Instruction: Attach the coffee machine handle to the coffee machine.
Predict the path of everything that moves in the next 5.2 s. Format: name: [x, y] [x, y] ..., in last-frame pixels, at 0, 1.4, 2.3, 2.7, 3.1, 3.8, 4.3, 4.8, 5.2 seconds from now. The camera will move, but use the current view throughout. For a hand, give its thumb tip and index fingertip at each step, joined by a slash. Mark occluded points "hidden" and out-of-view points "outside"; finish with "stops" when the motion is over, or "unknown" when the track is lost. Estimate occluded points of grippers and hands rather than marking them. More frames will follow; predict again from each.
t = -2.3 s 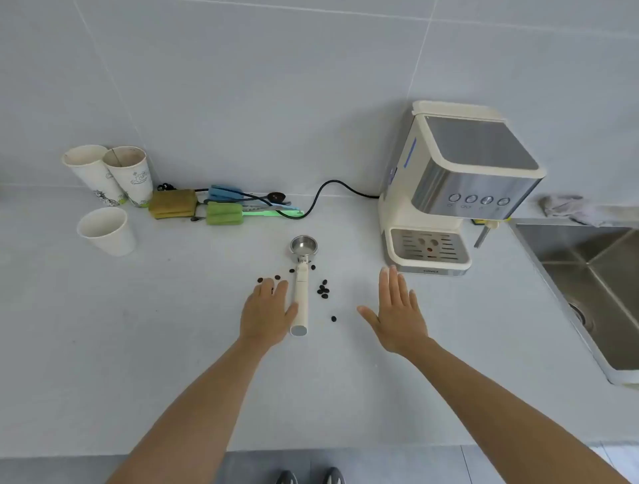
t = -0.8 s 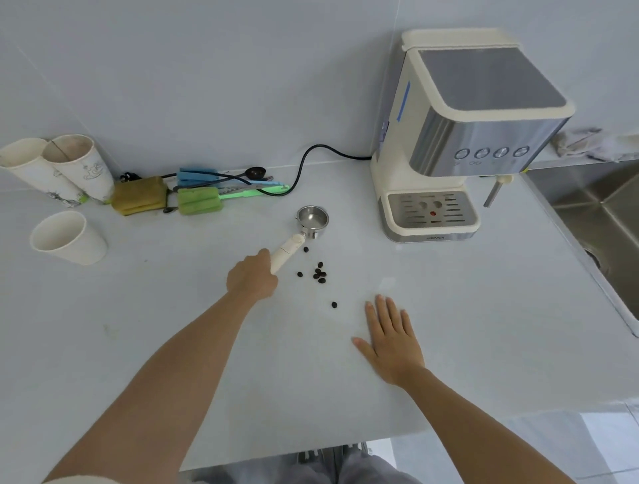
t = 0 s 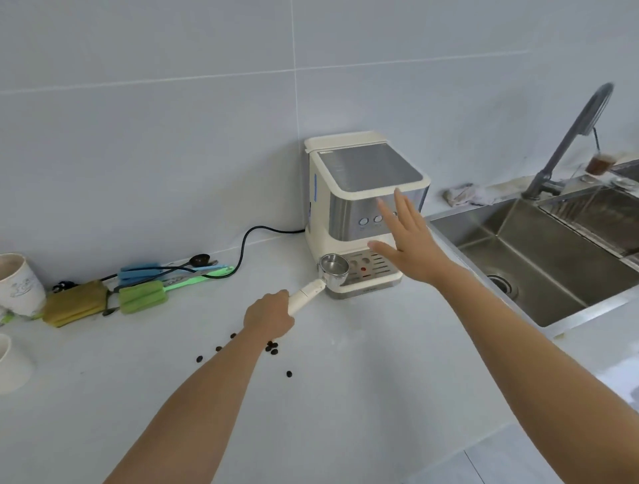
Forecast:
portafilter with cream handle: [313, 287] [336, 255] [324, 256] [323, 254] [328, 255] [359, 252] [368, 252] stops
left hand: [287, 317]/[282, 302] [322, 274]/[318, 261] [316, 264]/[317, 251] [317, 262]/[319, 249] [321, 264]/[319, 251] [353, 276]/[343, 270] [367, 278]/[357, 272] [372, 278]/[359, 268] [376, 266]/[359, 267]
right hand: [369, 239]/[378, 194] [400, 195]/[390, 184] stops

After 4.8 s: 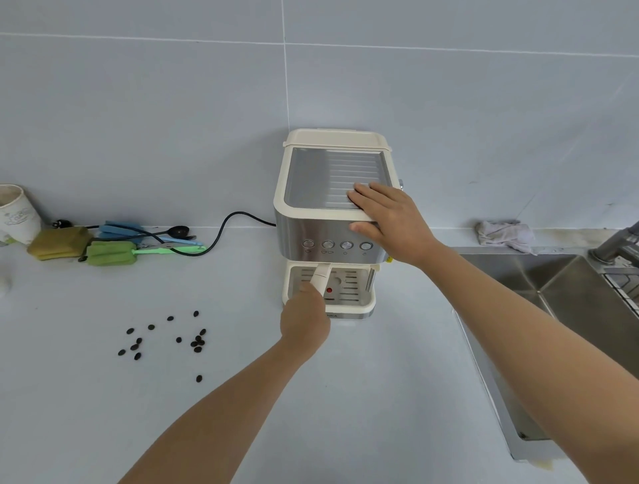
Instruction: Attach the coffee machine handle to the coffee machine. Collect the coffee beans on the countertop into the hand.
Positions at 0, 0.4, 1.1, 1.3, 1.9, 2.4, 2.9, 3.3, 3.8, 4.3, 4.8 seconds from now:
portafilter with cream handle: [321, 275] [320, 277] [312, 295] stops
dark coffee beans: [170, 339] [170, 339] [170, 339] [170, 339] [170, 339] [170, 339] [170, 339] [75, 323] [91, 315] [54, 338] [8, 365]
left hand: [310, 309]/[303, 292] [317, 297]/[301, 291] [242, 273]/[214, 243] [200, 261]/[172, 229] [62, 278]/[61, 245] [99, 349]/[87, 310] [128, 369]/[109, 337] [148, 344]/[135, 312] [164, 335]/[172, 303] [155, 362]/[158, 324] [136, 389]/[137, 345]
right hand: [351, 221]/[357, 200] [350, 225]/[357, 201] [313, 235]/[336, 188] [281, 250]/[304, 191] [109, 256]/[155, 210] [136, 342]/[193, 306] [181, 374]/[214, 344] [179, 345]/[210, 314] [175, 332]/[186, 302] [136, 355]/[166, 324] [103, 382]/[151, 340]

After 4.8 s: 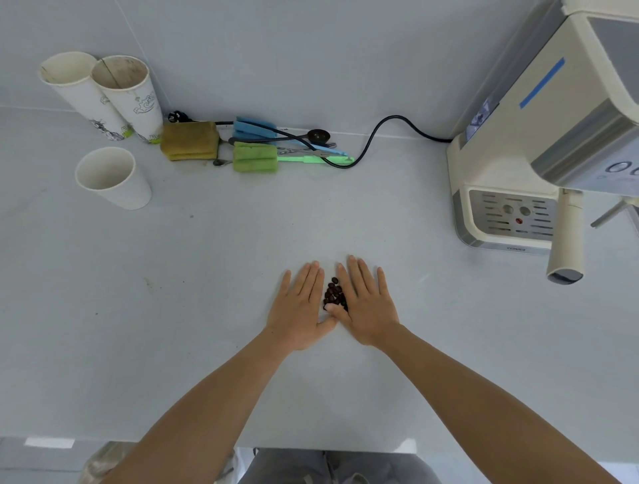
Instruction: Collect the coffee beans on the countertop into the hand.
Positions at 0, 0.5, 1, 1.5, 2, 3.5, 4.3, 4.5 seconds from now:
dark coffee beans: [334, 294] [331, 295] [332, 290] [339, 294] [347, 287] [299, 338] [279, 342] [275, 341]
left hand: [338, 310]/[318, 265] [287, 294]/[301, 292] [282, 303]/[313, 307] [280, 301]/[315, 305] [274, 304]/[318, 306] [292, 310]/[321, 309] [271, 316]/[302, 314] [267, 315]/[297, 312]
right hand: [336, 305]/[341, 261] [318, 306]/[322, 279] [326, 284]/[326, 284] [323, 273]/[339, 297] [338, 272]/[344, 287] [360, 295]/[369, 271] [317, 293]/[318, 282] [306, 284]/[317, 265]

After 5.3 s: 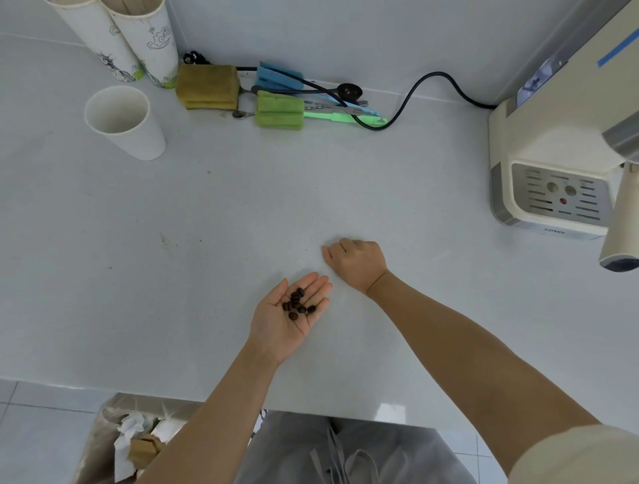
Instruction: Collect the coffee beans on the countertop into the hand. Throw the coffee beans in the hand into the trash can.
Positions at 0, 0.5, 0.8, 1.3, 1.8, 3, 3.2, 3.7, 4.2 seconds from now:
dark coffee beans: [298, 304] [308, 295] [327, 298] [327, 310] [310, 314] [182, 452] outside outside [190, 458]
left hand: [289, 278]/[323, 278] [301, 273]/[332, 272] [334, 274]/[339, 278] [337, 291]/[338, 288] [308, 292]/[336, 289] [151, 438]/[161, 419] outside outside [177, 462]/[180, 445]
right hand: [329, 233]/[343, 261] [343, 227]/[354, 255] [327, 244]/[340, 277] [329, 275]/[338, 291] [371, 267]/[363, 261] [185, 402]/[155, 407] outside outside [179, 448]/[177, 456]

